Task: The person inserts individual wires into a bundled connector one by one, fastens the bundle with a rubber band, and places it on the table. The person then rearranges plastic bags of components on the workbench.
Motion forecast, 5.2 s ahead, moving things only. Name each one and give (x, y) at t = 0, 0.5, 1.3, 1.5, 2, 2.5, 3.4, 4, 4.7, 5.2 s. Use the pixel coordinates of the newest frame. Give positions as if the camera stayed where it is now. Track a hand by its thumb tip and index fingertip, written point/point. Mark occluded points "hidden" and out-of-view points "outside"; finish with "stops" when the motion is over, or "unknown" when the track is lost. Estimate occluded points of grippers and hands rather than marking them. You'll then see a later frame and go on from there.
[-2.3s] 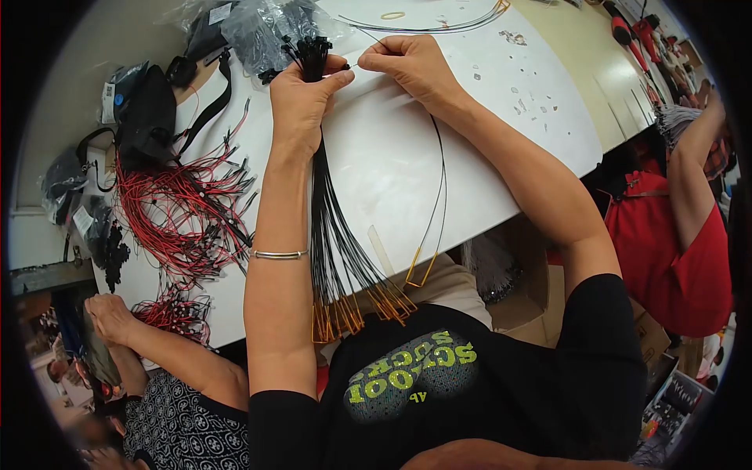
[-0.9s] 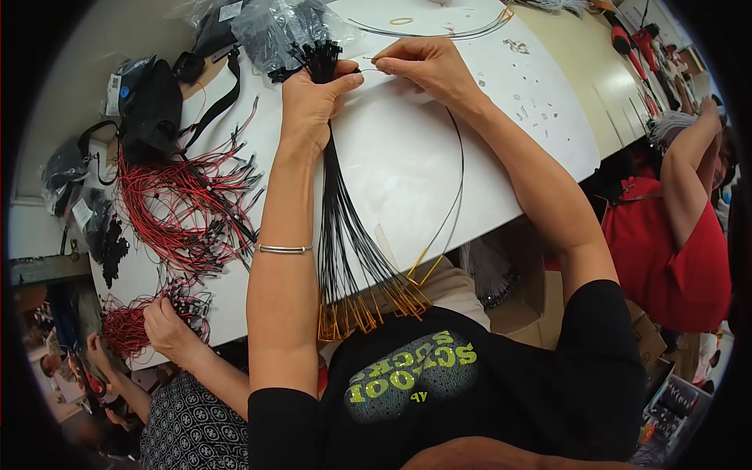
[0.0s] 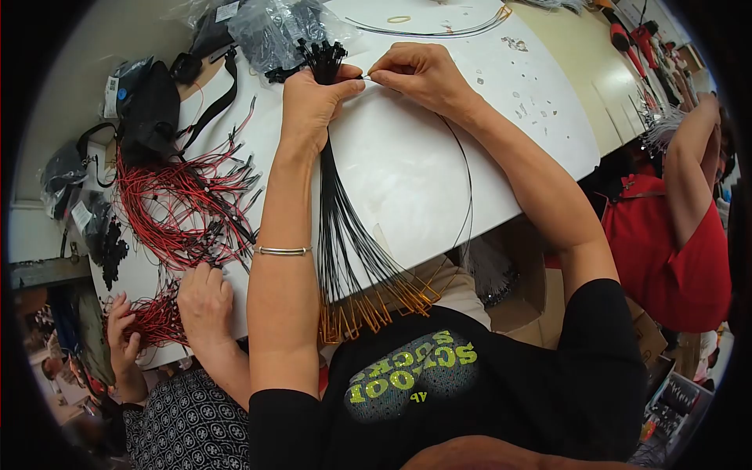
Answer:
bundle of black wires with orange ends: (334, 194) (332, 197) (358, 176) (362, 176) (361, 179) (369, 190) (341, 200) (309, 199) (339, 183) (341, 183)
black wire pair with orange end: (435, 33) (435, 33) (435, 33) (435, 33) (441, 33) (434, 55) (410, 125) (422, 145) (428, 156) (431, 156)
left hand: (362, 86)/(354, 75) (367, 91)/(360, 81) (377, 63)/(391, 64) (378, 65)/(394, 58) (379, 68)/(399, 67) (395, 69)/(418, 76) (356, 73)/(356, 81) (310, 71)/(306, 66) (333, 61)/(343, 63) (339, 65)/(341, 66)
right hand: (379, 76)/(376, 76) (375, 89)/(378, 90) (416, 7)/outside (512, 0)/outside (503, 9)/(495, 0) (519, 47)/(507, 33) outside/(371, 6) (359, 64)/(357, 67) (360, 63)/(360, 67) (362, 67)/(364, 74)

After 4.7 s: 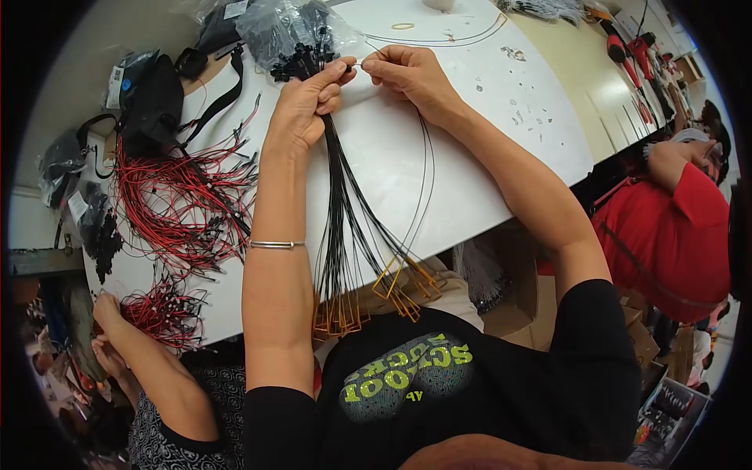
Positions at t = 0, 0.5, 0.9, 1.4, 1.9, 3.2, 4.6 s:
black wire pair with orange end: (429, 159) (431, 159) (429, 159) (430, 157) (428, 157) (437, 160) (445, 165)
small black connector: (350, 67) (355, 69) (362, 75) (363, 75) (362, 71) (355, 69) (360, 75)
left hand: (341, 63)/(350, 65) (347, 67)/(348, 68) (357, 72)/(355, 70) (362, 78)/(360, 75) (358, 72)/(356, 69) (350, 70)/(350, 65) (354, 75)/(356, 74)
right hand: (367, 66)/(366, 70) (368, 70)/(370, 77) (369, 74)/(373, 80) (369, 74)/(371, 83) (370, 72)/(372, 77) (377, 74)/(375, 74) (381, 77)/(379, 77)

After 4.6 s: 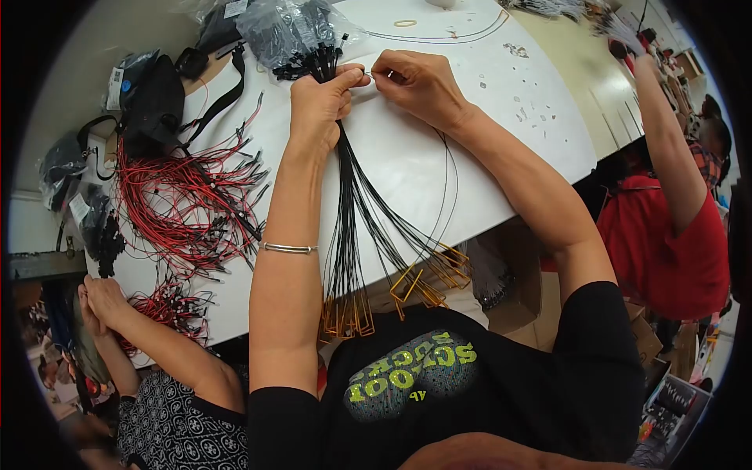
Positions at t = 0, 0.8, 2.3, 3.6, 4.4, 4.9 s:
bundle of black wires with orange ends: (353, 182) (355, 180) (366, 183) (395, 203) (386, 187) (319, 185)
black wire pair with orange end: (447, 40) (447, 40) (447, 40) (472, 124) (473, 163) (473, 151)
left hand: (358, 72)/(359, 72) (364, 74)/(364, 70) (361, 63)/(381, 58) (440, 93)/(458, 111) (419, 69)/(427, 88) (293, 72)/(297, 81)
right hand: (384, 74)/(383, 74) (377, 75)/(375, 78) (443, 27)/(443, 11) (484, 119)/(506, 137) (431, 34)/(410, 35) (399, 55)/(392, 50)

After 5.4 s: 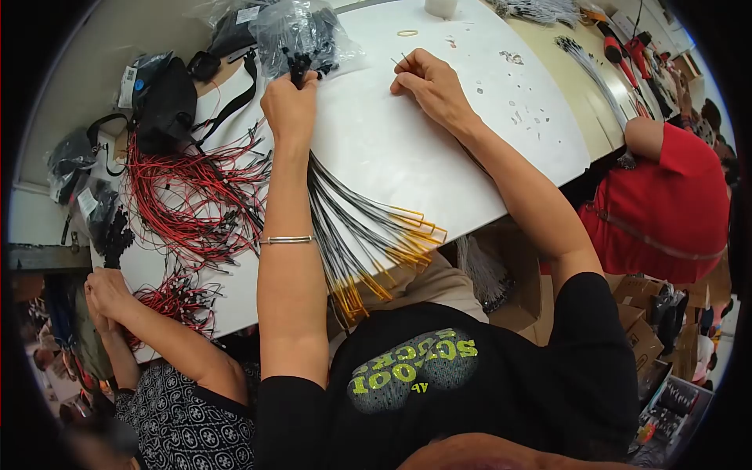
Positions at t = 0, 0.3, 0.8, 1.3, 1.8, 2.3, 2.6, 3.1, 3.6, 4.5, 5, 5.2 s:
bundle of black wires with orange ends: (324, 188) (323, 190) (324, 194) (344, 190) (316, 189) (324, 186) (349, 185) (355, 187) (353, 187) (354, 186) (366, 187) (367, 185)
black wire pair with orange end: (468, 153) (393, 67) (387, 75) (473, 158) (467, 155) (470, 158) (427, 124) (427, 127) (394, 70) (400, 65) stops
small black connector: hidden hidden hidden hidden hidden hidden (364, 78) (370, 81) (372, 88) (375, 83) (381, 83) (381, 81)
left hand: (309, 80)/(306, 84) (305, 82)/(303, 82) (334, 88)/(334, 82) (369, 85)/(366, 85) (312, 79)/(309, 78) (333, 83)/(331, 81) (356, 77)/(362, 76) (360, 78)/(369, 81) (363, 82)/(367, 88) (370, 87)/(370, 86) (378, 85)/(377, 81) (377, 84)/(378, 80)
right hand: (405, 77)/(397, 70) (401, 77)/(393, 77) (395, 80)/(394, 83) (387, 83)/(386, 86) (384, 84)/(384, 87) (384, 85)/(384, 87) (388, 79)/(387, 80) (384, 86)/(383, 87) (384, 91)/(384, 91) (389, 88)/(389, 92) stops

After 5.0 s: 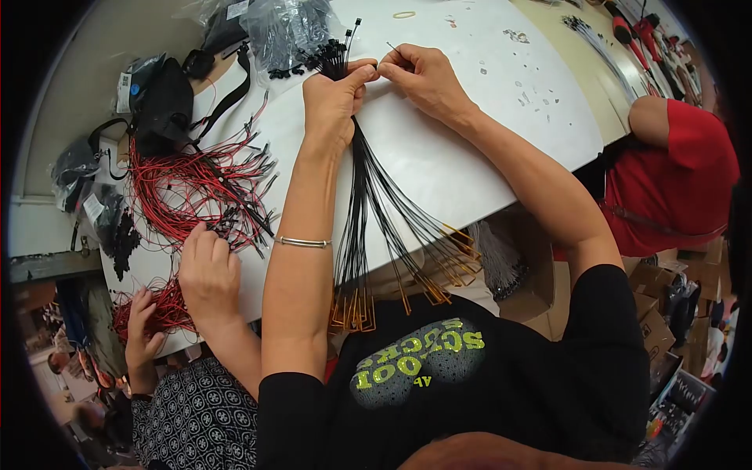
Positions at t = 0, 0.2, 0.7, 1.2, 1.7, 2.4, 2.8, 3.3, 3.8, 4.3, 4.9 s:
bundle of black wires with orange ends: (365, 176) (366, 175) (365, 174) (366, 174) (366, 174) (366, 173) (398, 162) (468, 207) (476, 301) (407, 207) (454, 280)
black wire pair with orange end: (394, 48) (397, 47) (472, 142) (476, 144) (474, 145) (471, 125) (442, 134) hidden hidden hidden hidden
small black connector: (375, 68) (374, 66) (369, 64) (371, 65) (375, 67) (369, 59) outside hidden hidden hidden hidden
left hand: (372, 70)/(371, 66) (371, 69)/(372, 65) (365, 68)/(367, 63) (368, 69)/(370, 64) (372, 69)/(373, 64) (362, 61)/(368, 56) (407, 28)/(435, 40) (562, 10)/(565, 54) (575, 72)/(573, 84) outside/(333, 8) (431, 193)/(459, 210)
right hand: (383, 70)/(387, 76) (383, 67)/(387, 76) (396, 60)/(391, 61) (390, 73)/(390, 73) (392, 73)/(390, 75) (391, 75)/(390, 79) (436, 14)/(425, 13) unknown

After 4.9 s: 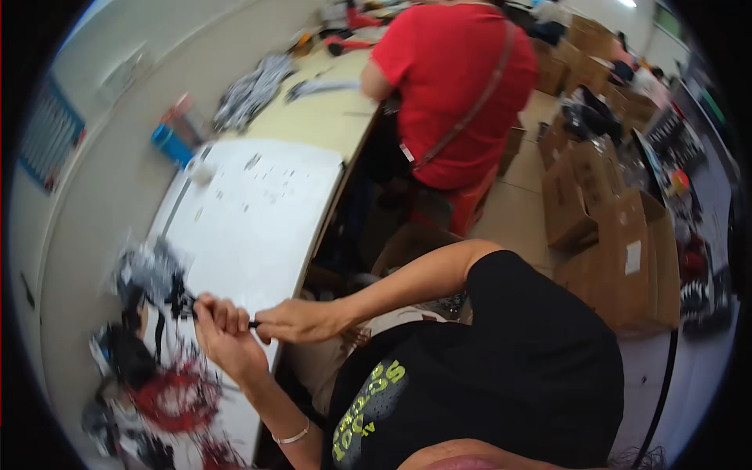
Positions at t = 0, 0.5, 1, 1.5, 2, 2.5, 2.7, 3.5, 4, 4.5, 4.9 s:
bundle of black wires with orange ends: (253, 324) (224, 350) (216, 355) (229, 366) (245, 370) (242, 363) (243, 362) (236, 351) (229, 353) (223, 368) (206, 353)
yellow rubber band: (197, 215) (197, 215) (200, 214) (195, 320) (214, 320) (204, 316) (205, 309) (210, 307) (201, 330) (189, 325) (196, 315)
left hand: (197, 301)/(209, 298) (186, 328)/(198, 327) (183, 333)/(195, 332) (192, 334)/(193, 330) (211, 332)/(214, 332) (204, 330)/(209, 333) (211, 329)/(216, 332) (220, 321)/(218, 322) (176, 329)/(181, 326) (171, 341)/(172, 333) (197, 332)/(194, 324)
right hand: (265, 330)/(275, 339) (226, 209)/(227, 209) (200, 210)/(204, 203) (197, 315)/(189, 311) (219, 319)/(221, 321) (201, 314)/(178, 305) (191, 318)/(173, 302) (192, 287)/(204, 311) (214, 324)/(214, 330) (177, 300)/(158, 291) (173, 309)/(168, 306)

